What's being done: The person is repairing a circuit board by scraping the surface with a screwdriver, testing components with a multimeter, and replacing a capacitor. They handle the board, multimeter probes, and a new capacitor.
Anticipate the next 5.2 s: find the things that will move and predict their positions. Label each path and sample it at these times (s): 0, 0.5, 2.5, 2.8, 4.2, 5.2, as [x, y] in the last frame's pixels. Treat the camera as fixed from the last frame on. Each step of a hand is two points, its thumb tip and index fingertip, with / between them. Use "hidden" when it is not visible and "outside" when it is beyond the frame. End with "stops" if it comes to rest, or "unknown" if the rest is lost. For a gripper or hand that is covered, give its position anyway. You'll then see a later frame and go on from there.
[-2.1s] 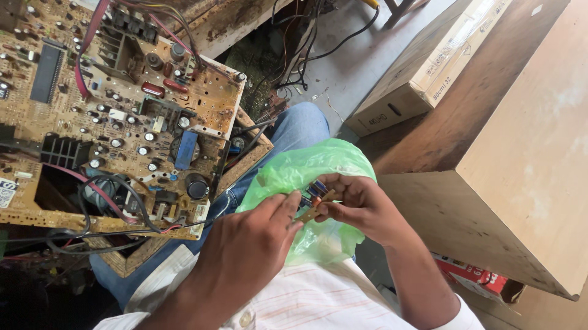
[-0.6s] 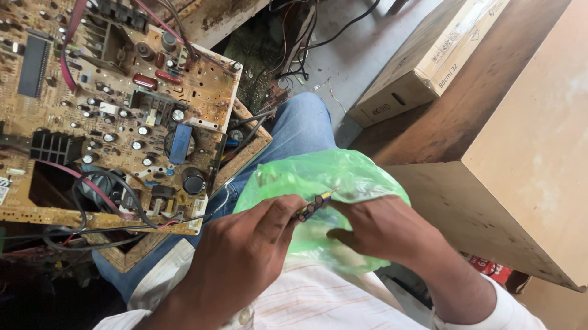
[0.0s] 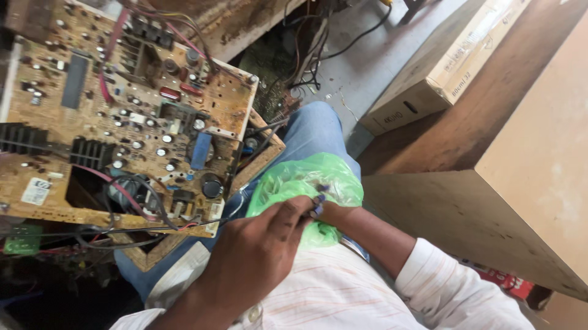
paper tape strip of capacitors: [317, 204] [320, 215] outside outside outside outside
small orange capacitor: hidden hidden hidden hidden [232, 210] [156, 176]
left hand: [307, 224]/[307, 199] [303, 236]/[305, 215] outside outside [229, 224]/[216, 187] [166, 196]/[163, 178]
right hand: [276, 194]/[276, 184] [324, 219]/[321, 209] unknown

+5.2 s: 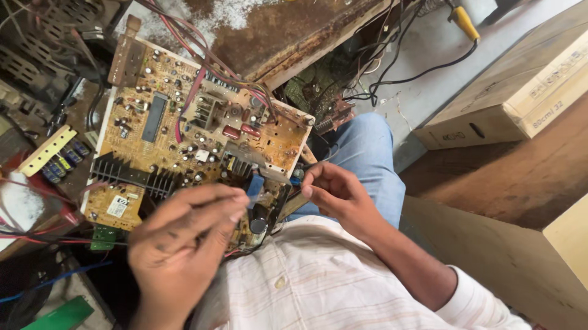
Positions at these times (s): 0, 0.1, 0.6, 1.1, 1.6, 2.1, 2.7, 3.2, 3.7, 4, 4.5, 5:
small orange capacitor: [231, 193] [225, 189] [217, 144] hidden hidden hidden hidden hidden hidden hidden hidden hidden
left hand: [236, 210]/[237, 196] [220, 197]/[218, 183] [209, 149]/[209, 130] [215, 140]/[207, 129] [210, 135]/[191, 140] [204, 140]/[191, 135] [206, 128]/[189, 136] [206, 132]/[193, 134] [209, 132]/[193, 137] [215, 131]/[201, 134] [227, 230]/[233, 211] [298, 249]/[286, 223]
right hand: [306, 191]/[304, 188] [298, 193]/[296, 188] [289, 201]/[293, 182] [291, 202]/[288, 181] [293, 204]/[289, 179] [293, 202]/[288, 177] [291, 200]/[288, 175] [291, 200]/[288, 175] [291, 199]/[289, 175] [291, 199]/[290, 175] [319, 217]/[302, 215] [308, 245]/[303, 239]

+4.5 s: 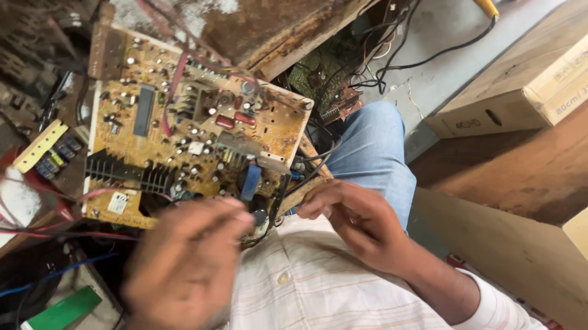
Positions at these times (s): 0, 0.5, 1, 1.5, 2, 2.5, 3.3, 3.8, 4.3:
small orange capacitor: hidden hidden [305, 242] [301, 244] [305, 229] hidden hidden hidden hidden
left hand: [234, 224]/[240, 206] [307, 245]/[296, 218] [303, 252]/[301, 229] [301, 253]/[299, 238] [302, 243]/[300, 227] [220, 194]/[227, 177] [279, 133]/[283, 123] [274, 132]/[285, 121] [281, 135]/[292, 131]
right hand: [330, 213]/[312, 210] [318, 241]/[313, 236] [317, 244]/[316, 236] [317, 239]/[318, 231] [315, 229]/[316, 223] [312, 188]/[302, 180] [312, 188]/[296, 173] stops

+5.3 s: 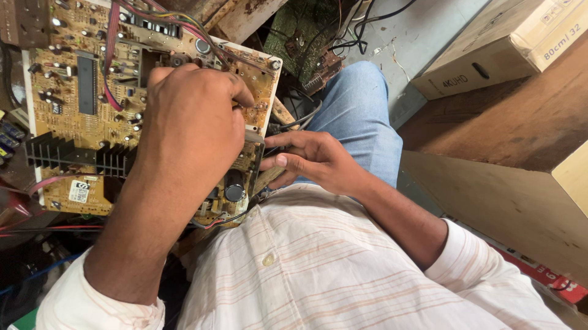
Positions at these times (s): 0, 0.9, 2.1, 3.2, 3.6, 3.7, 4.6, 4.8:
paper tape strip of capacitors: [8, 136] [8, 136] [8, 136] [8, 136] outside outside [228, 220] [228, 223]
left hand: [235, 110]/[248, 102] [233, 129]/[241, 112] [228, 120]/[224, 126] outside outside outside [208, 236]/[202, 221] [218, 233]/[212, 229]
right hand: [280, 158]/[263, 143] [281, 159]/[265, 145] [281, 161]/[266, 145] [285, 161]/[290, 161] [293, 162]/[298, 164] [302, 159]/[308, 161] [240, 229]/[227, 215] [240, 232]/[232, 216]

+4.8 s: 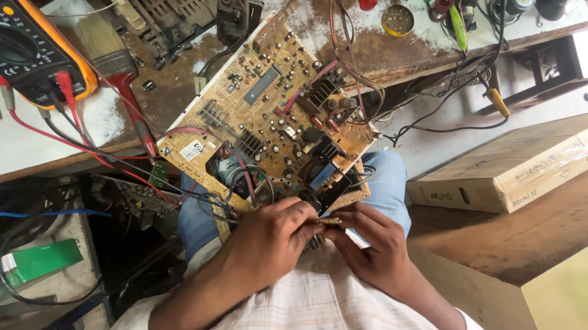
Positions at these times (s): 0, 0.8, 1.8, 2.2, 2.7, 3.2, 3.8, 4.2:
paper tape strip of capacitors: [322, 225] hidden [136, 63] stops
small dark blue capacitor: hidden [325, 225] [324, 223] [327, 247] [348, 240] [330, 236] [303, 231] [318, 232]
small dark blue capacitor: hidden hidden hidden hidden hidden hidden [279, 230] [295, 232]
left hand: [317, 229]/[309, 224] [106, 77]/[107, 58] [322, 243]/[315, 222] [309, 251]/[302, 250] [303, 250]/[301, 230] [335, 276]/[332, 274] [323, 247]/[321, 214] [326, 249]/[325, 234]
right hand: [326, 235]/[330, 219] [331, 218]/[325, 208] [336, 224]/[338, 220] [347, 241]/[347, 241] [370, 242]/[375, 237] [364, 267]/[370, 264] [511, 210]/[504, 200] [508, 206]/[511, 201]

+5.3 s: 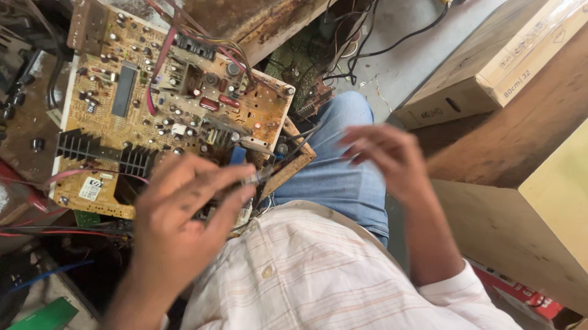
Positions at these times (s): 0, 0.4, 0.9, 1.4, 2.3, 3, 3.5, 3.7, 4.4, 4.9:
small dark blue capacitor: [248, 179] hidden hidden hidden [277, 125] stops
small dark blue capacitor: hidden hidden hidden hidden hidden hidden [291, 139] [302, 172] [250, 201] [288, 221]
left hand: [250, 189]/[250, 167] [269, 126]/[265, 111] [265, 123]/[261, 109] [265, 124]/[265, 112] [257, 128]/[275, 114] [279, 130]/[290, 116] [294, 146]/[295, 132] [297, 188]/[297, 166] [262, 205]/[252, 181] [291, 226]/[289, 205]
right hand: [362, 144]/[351, 130] [291, 179]/[274, 159] [292, 179]/[275, 159] [291, 178]/[273, 158] [294, 175]/[275, 158] [296, 174]/[276, 151] [306, 168]/[295, 146] [313, 172]/[307, 167] [355, 185]/[345, 169] [302, 227]/[310, 215]

